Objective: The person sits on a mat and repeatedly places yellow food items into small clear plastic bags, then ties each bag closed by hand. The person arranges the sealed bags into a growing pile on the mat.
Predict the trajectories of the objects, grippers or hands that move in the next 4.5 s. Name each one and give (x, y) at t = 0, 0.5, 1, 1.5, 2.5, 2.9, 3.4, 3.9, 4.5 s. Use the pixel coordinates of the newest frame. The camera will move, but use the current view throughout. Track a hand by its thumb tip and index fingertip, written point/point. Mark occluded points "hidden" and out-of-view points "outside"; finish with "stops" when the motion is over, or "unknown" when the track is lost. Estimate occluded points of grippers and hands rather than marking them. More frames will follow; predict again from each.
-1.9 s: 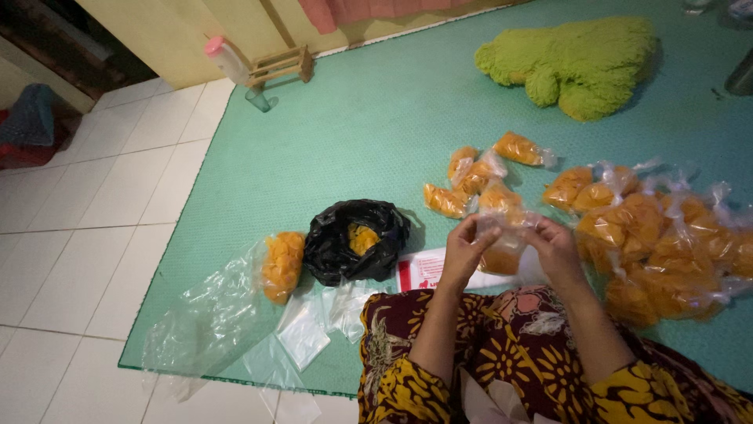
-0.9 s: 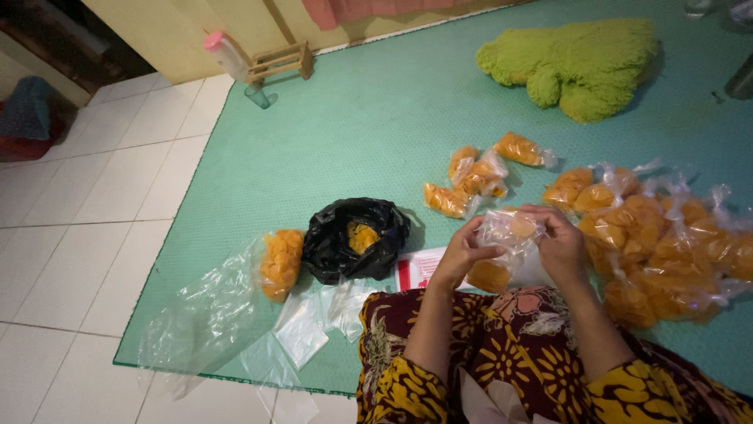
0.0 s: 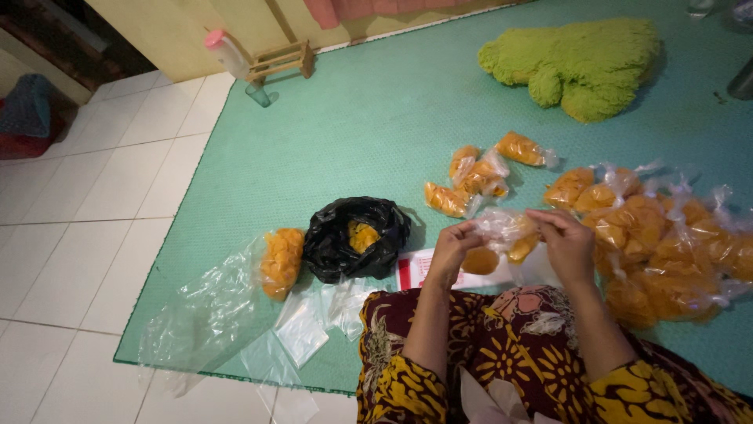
small clear bag of yellow food: (482, 256) (483, 262) (483, 265) (480, 259) (485, 251) (490, 260) (492, 266) (498, 275) (500, 279)
left hand: (486, 238)/(489, 227) (489, 232)/(489, 232) (497, 245)/(497, 234) (489, 235)/(487, 226) (482, 238)/(477, 230) (487, 235)/(487, 231) (500, 239)/(495, 228) (486, 232)/(481, 231) (482, 237)/(477, 238)
right hand: (537, 219)/(530, 216) (530, 226)/(523, 223) (515, 241)/(510, 217) (540, 221)/(537, 215) (503, 246)/(512, 223) (517, 226)/(510, 218) (525, 223)/(523, 223) (521, 236)/(523, 221) (530, 230)/(529, 224)

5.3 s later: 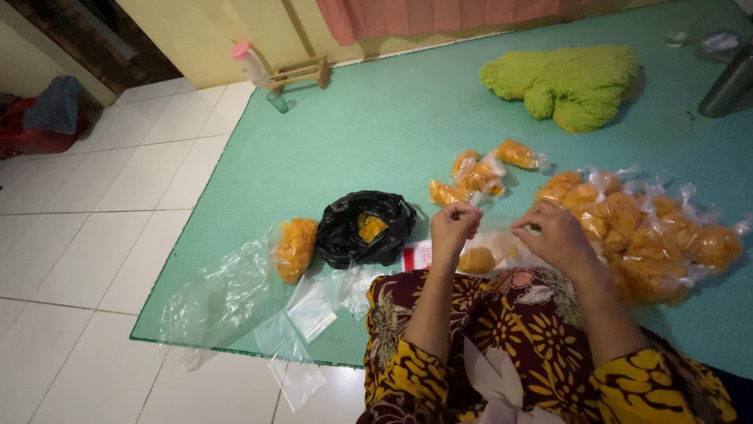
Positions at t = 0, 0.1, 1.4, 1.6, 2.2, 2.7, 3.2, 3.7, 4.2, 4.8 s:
small clear bag of yellow food: (479, 256) (481, 256) (506, 252) (496, 256) (491, 234) (483, 210) (499, 203) (509, 246) (510, 237) (510, 237)
left hand: (480, 211)/(477, 213) (478, 210)/(474, 211) (509, 225)/(504, 199) (509, 219)/(509, 211) (497, 218)/(529, 247) (483, 211)/(503, 209) (503, 224)/(504, 236) (500, 233)/(490, 237) (498, 228)/(497, 216) (511, 232)/(504, 220)
right hand: (513, 233)/(516, 225) (513, 231)/(516, 222) (519, 220)/(523, 203) (511, 246)/(512, 199) (528, 209)/(511, 214) (552, 200)/(539, 221) (521, 219)/(513, 221) (505, 232)/(498, 227) (519, 218)/(515, 215) (520, 214)/(515, 219)

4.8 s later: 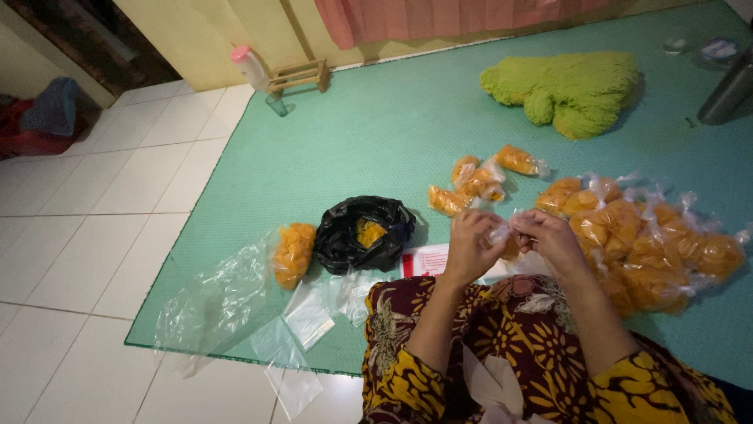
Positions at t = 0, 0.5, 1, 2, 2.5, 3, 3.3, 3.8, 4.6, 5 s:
small clear bag of yellow food: (508, 244) (517, 247) (510, 249) (515, 261) (508, 250) (501, 247) (508, 264) (522, 270) (533, 231) (571, 228)
left hand: (509, 239)/(502, 227) (511, 248)/(508, 234) (502, 236)/(502, 223) (508, 239)/(507, 231) (505, 242)/(508, 237) (502, 222)/(506, 232) (501, 222)/(511, 222) (529, 256)/(528, 238) (520, 217)/(526, 211) (538, 240)/(536, 230)
right hand: (518, 221)/(513, 225) (519, 222)/(528, 214) (507, 237)/(504, 217) (515, 233)/(529, 223) (515, 231)/(523, 225) (507, 233)/(508, 222) (516, 225)/(519, 222) (523, 214)/(525, 214) (521, 248)/(531, 212) (570, 232)/(583, 218)

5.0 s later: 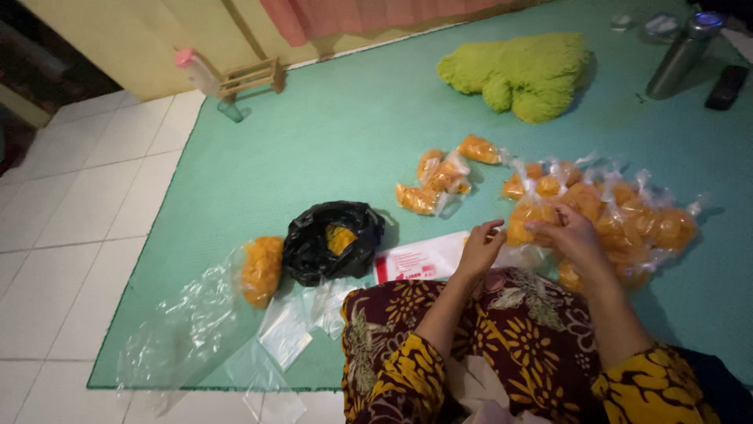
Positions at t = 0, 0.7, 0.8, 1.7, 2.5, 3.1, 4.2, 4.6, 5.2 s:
small clear bag of yellow food: (531, 221) (581, 226) (583, 225) (597, 231) (570, 238) stops
small clear bag of yellow food: hidden (485, 243) (485, 243) (521, 237) (491, 252) (480, 253) (446, 282) (449, 279) (460, 271)
left hand: (502, 234)/(501, 224) (581, 226)/(566, 217) (585, 224)/(570, 216) (524, 251)/(499, 225) (477, 240)/(480, 231) (459, 232)/(458, 234) (440, 242)/(447, 242) (440, 250)/(450, 243) (464, 262)/(443, 260)
right hand: (531, 225)/(542, 209) (595, 229)/(599, 211) (603, 229)/(609, 221) (590, 224)/(600, 215) (505, 235)/(501, 236) (492, 225)/(498, 221) (471, 246)/(476, 240) (461, 253)/(461, 247) (464, 241)/(464, 240)

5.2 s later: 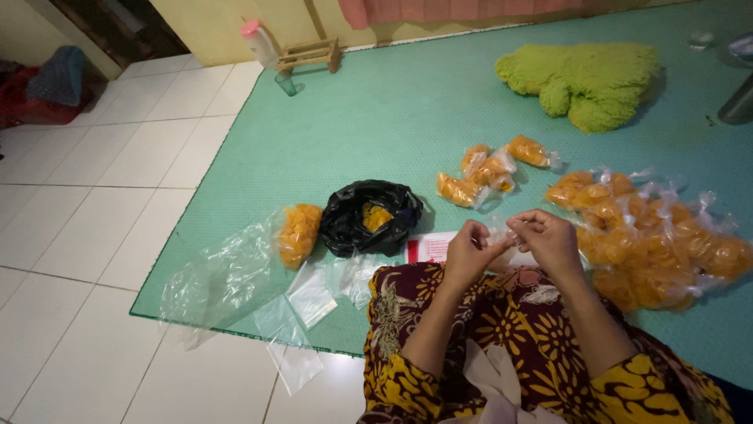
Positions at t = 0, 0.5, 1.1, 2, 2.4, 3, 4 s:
left hand: (508, 244)/(486, 239) (483, 234)/(472, 224) (494, 229)/(485, 231) (482, 221)/(480, 222) (494, 215)/(487, 211) (495, 206)/(490, 204) (500, 212)/(495, 205)
right hand: (512, 222)/(511, 222) (519, 223)/(521, 219) (523, 220)/(529, 216) (503, 257)/(502, 250) (499, 260)/(505, 256) (514, 246)/(517, 238) (528, 245)/(530, 238)

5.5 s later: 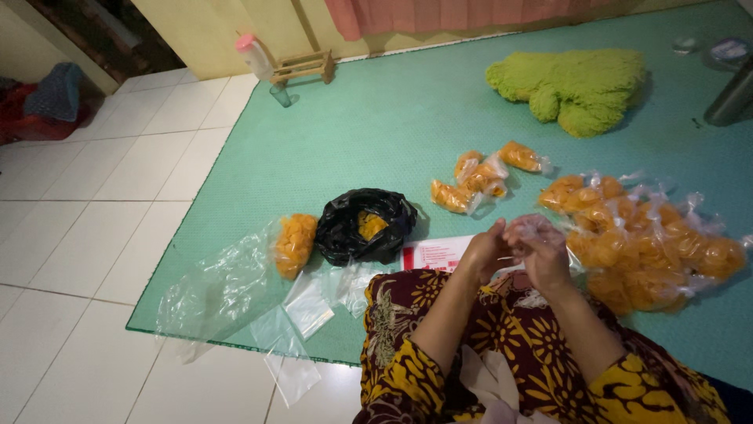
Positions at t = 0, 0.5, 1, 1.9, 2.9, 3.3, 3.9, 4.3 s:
small clear bag of yellow food: (521, 243) (511, 244) (505, 218) (511, 245) (522, 252) (520, 248) (522, 247) (517, 260)
left hand: (498, 220)/(520, 241) (484, 214)/(501, 221) (516, 238)/(513, 248) (489, 246)/(494, 231) (515, 251)/(519, 229) (510, 242)/(509, 230) (503, 241)/(504, 223) (503, 237)/(494, 217)
right hand: (524, 229)/(519, 229) (558, 215)/(539, 235) (545, 211)/(538, 231) (514, 237)/(509, 228) (523, 226)/(525, 213) (525, 226)/(522, 218) (507, 233)/(509, 214) (512, 234)/(515, 219)

